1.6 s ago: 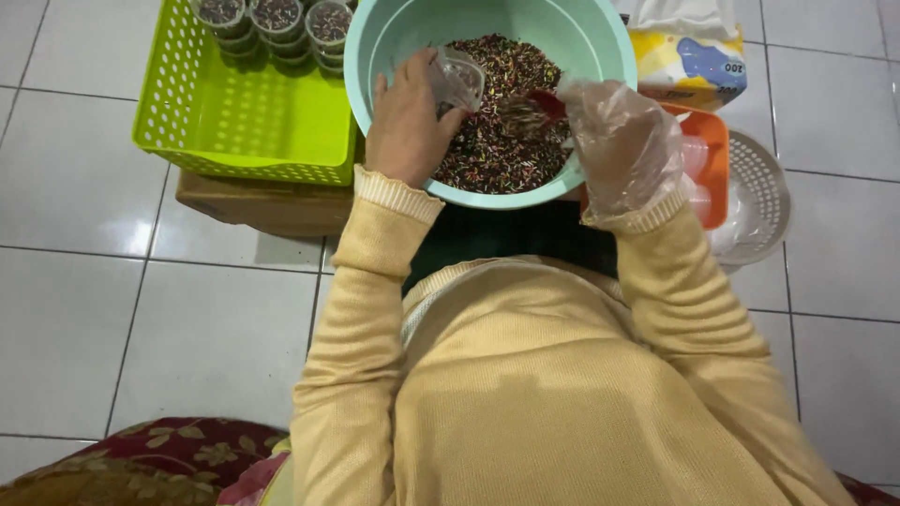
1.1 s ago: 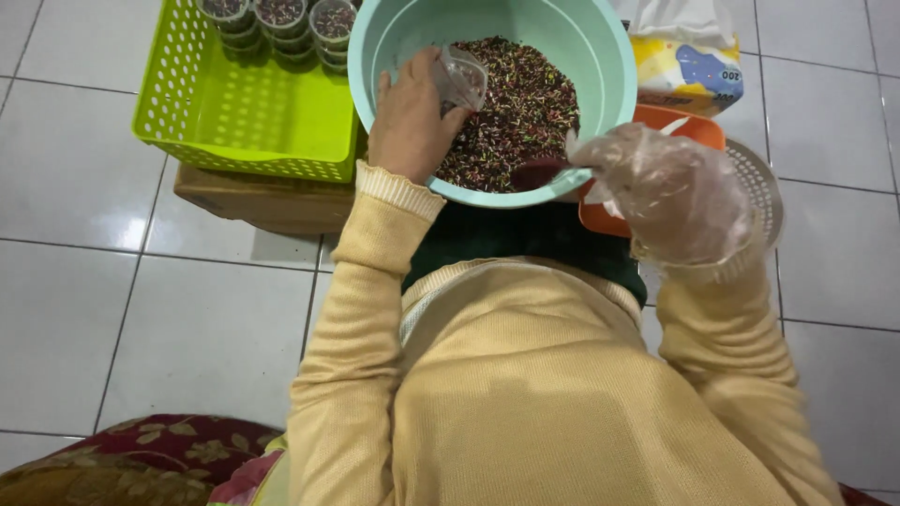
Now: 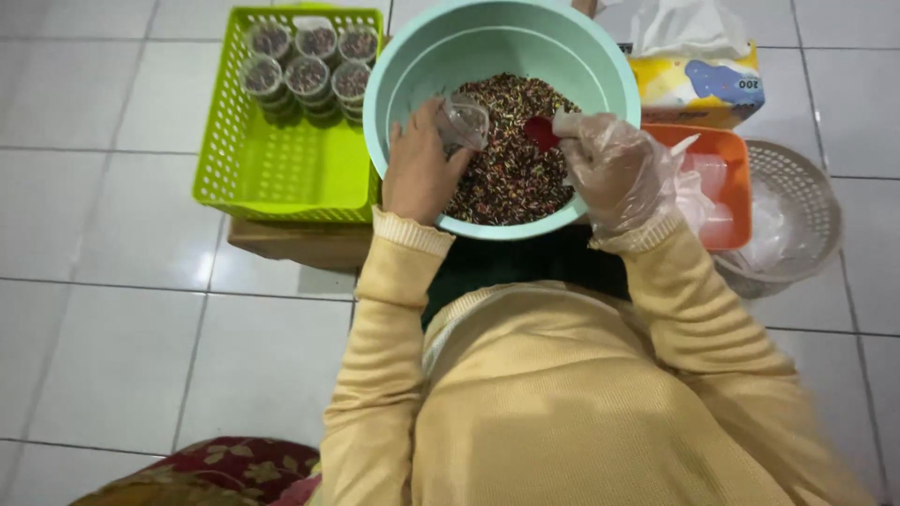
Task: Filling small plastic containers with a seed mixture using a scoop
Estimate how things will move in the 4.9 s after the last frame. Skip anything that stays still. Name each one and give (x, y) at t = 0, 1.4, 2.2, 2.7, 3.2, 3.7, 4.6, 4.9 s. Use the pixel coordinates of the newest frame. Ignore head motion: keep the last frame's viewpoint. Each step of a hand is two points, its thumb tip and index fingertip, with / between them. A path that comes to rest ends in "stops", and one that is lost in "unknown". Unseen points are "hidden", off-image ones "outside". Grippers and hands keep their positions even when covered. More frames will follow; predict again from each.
red plastic scoop: (541, 132) (545, 124) (549, 119) (531, 99) (530, 126) (520, 94) (539, 107) (515, 81)
small clear plastic cup: (463, 124) (471, 140) (468, 136) stops
left hand: (471, 152)/(442, 105) (469, 162)/(462, 114) (470, 163)/(448, 103) (471, 163)/(449, 105) (471, 162)/(453, 100) stops
right hand: (566, 134)/(557, 130) (559, 146)/(559, 151) (586, 134)/(574, 132) (571, 134)/(564, 125) (572, 127)/(566, 126) (587, 103)/(577, 99) (592, 103)/(578, 98) (559, 121)/(549, 106)

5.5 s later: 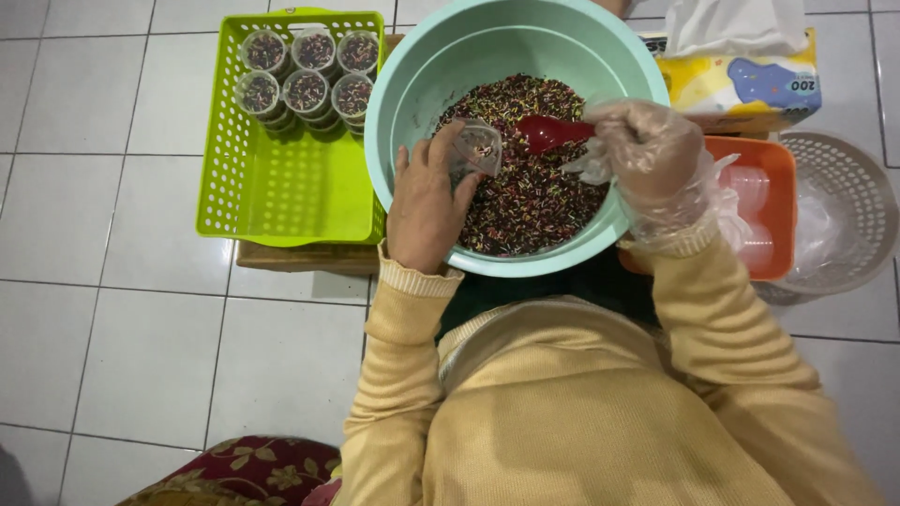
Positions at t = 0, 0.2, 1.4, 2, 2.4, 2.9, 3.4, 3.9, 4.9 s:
red plastic scoop: (546, 132) (546, 118) (537, 115) (536, 136) (542, 121) (539, 108) (535, 137) (508, 112) (510, 114)
right hand: (598, 118)/(579, 117) (609, 111)/(596, 108) (612, 102)/(596, 108) (586, 123)/(572, 119) (607, 104)/(595, 105) (593, 110)/(581, 108) (590, 111)/(580, 114) (576, 135)/(566, 123) (579, 135)/(570, 124)

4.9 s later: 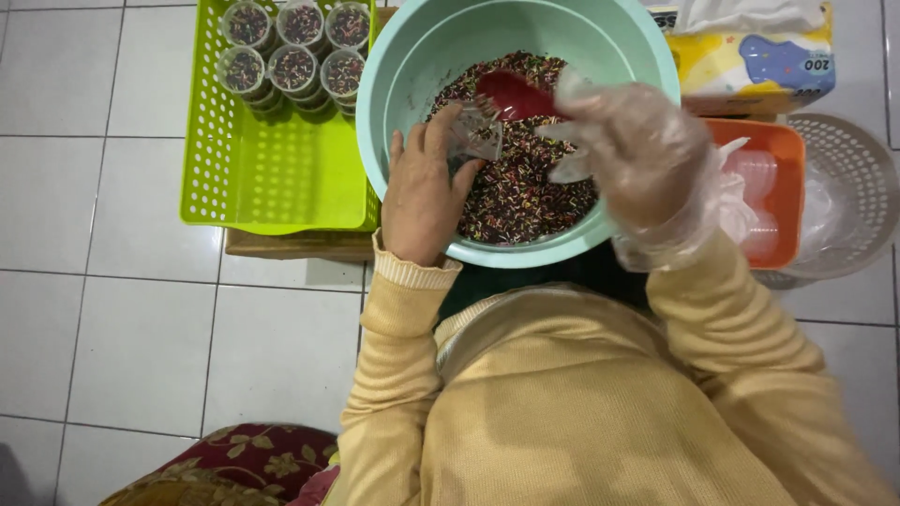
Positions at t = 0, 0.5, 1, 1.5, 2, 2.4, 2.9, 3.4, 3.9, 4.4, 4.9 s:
red plastic scoop: (510, 96) (531, 121) (541, 96) (540, 98) (538, 120) (493, 102) (534, 122) (530, 102) (536, 108) (535, 110) (531, 85)
right hand: (584, 118)/(575, 106) (571, 112)/(566, 104) (610, 87)/(599, 91) (588, 96)/(580, 98) (606, 91)/(594, 97) (554, 134)/(550, 116) (586, 106)/(570, 108) (612, 84)/(595, 88) (585, 105)/(575, 107) (613, 82)/(598, 87) (593, 93)/(586, 96)

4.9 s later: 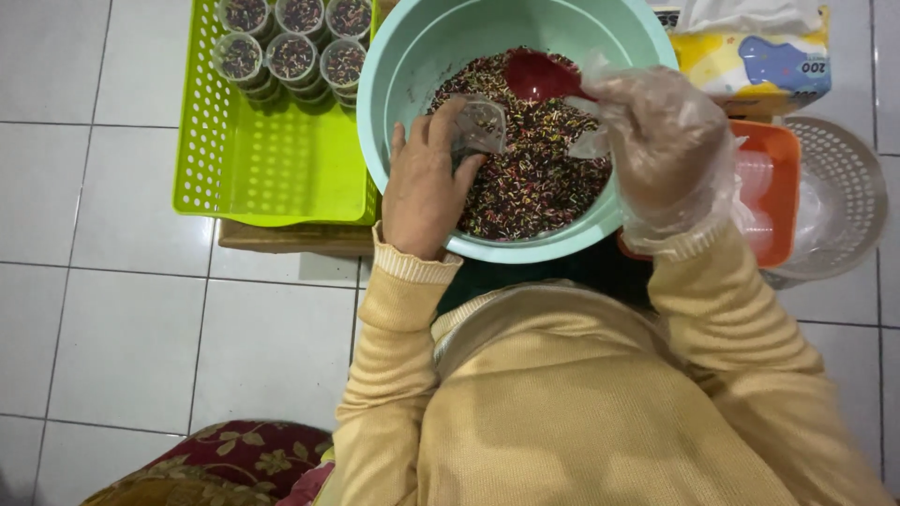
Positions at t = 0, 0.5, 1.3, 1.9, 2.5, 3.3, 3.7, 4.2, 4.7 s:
red plastic scoop: (537, 77) (533, 120) (541, 105) (541, 115) (537, 77) (537, 77) (531, 98) (539, 102) (526, 76)
left hand: (478, 159)/(463, 100) (479, 160)/(462, 102) (478, 159)/(461, 102) (477, 162)/(461, 104) (479, 155)/(461, 99) (481, 142)/(458, 86) stops
right hand: (599, 87)/(592, 90) (597, 92)/(583, 91) (590, 106)/(578, 95) (624, 99)/(599, 95) (598, 84)/(592, 85) (630, 61)/(607, 61) (588, 78)/(568, 83) (615, 68)/(598, 77) (603, 73)/(585, 76)

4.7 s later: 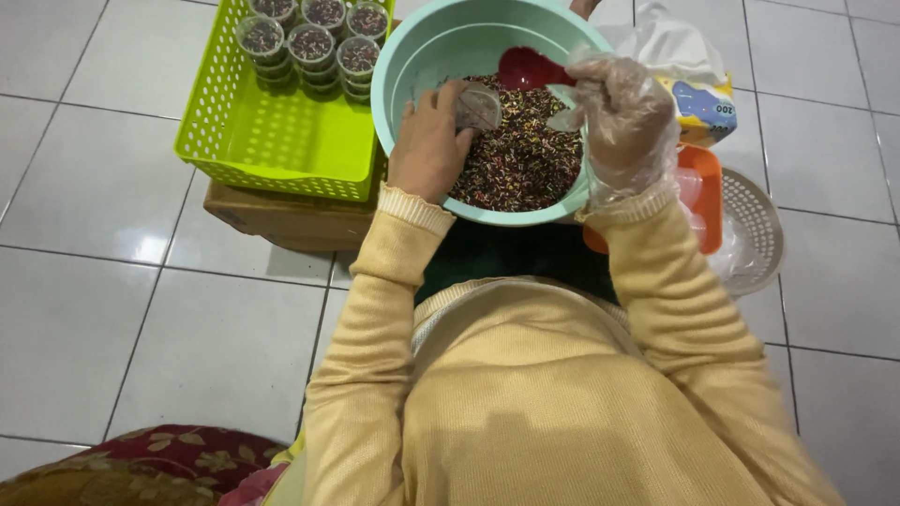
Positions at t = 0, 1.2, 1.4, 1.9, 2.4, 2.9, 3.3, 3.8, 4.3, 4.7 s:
red plastic scoop: (527, 69) (539, 70) (525, 109) (535, 91) (530, 89) (529, 101) (518, 68) (522, 120) (518, 76) (542, 115)
right hand: (587, 70)/(573, 72) (592, 67)/(575, 78) (558, 94)/(550, 95) (603, 76)/(585, 81) (572, 81)/(557, 88) (588, 84)/(573, 87) (569, 79)/(559, 86) (557, 108)/(547, 103) (579, 80)/(562, 79) (579, 95)/(567, 102)

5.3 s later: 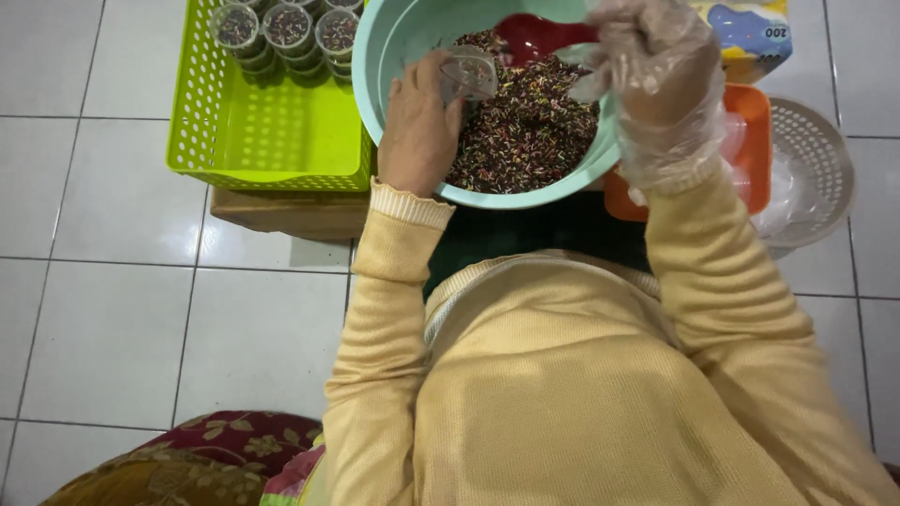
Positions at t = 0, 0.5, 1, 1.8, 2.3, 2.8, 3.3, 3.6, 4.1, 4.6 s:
red plastic scoop: (530, 37) (519, 84) (530, 47) (523, 84) (495, 32) (521, 87) (495, 47) (519, 66) (528, 57) (526, 59)
right hand: (610, 18)/(593, 20) (577, 71)/(553, 66) (607, 20)/(587, 27) (589, 59)/(563, 55) (571, 34)/(554, 35) (582, 63)/(566, 64) (575, 41)/(552, 46) (580, 50)/(555, 54) (600, 36)/(586, 44) (577, 41)/(560, 45)

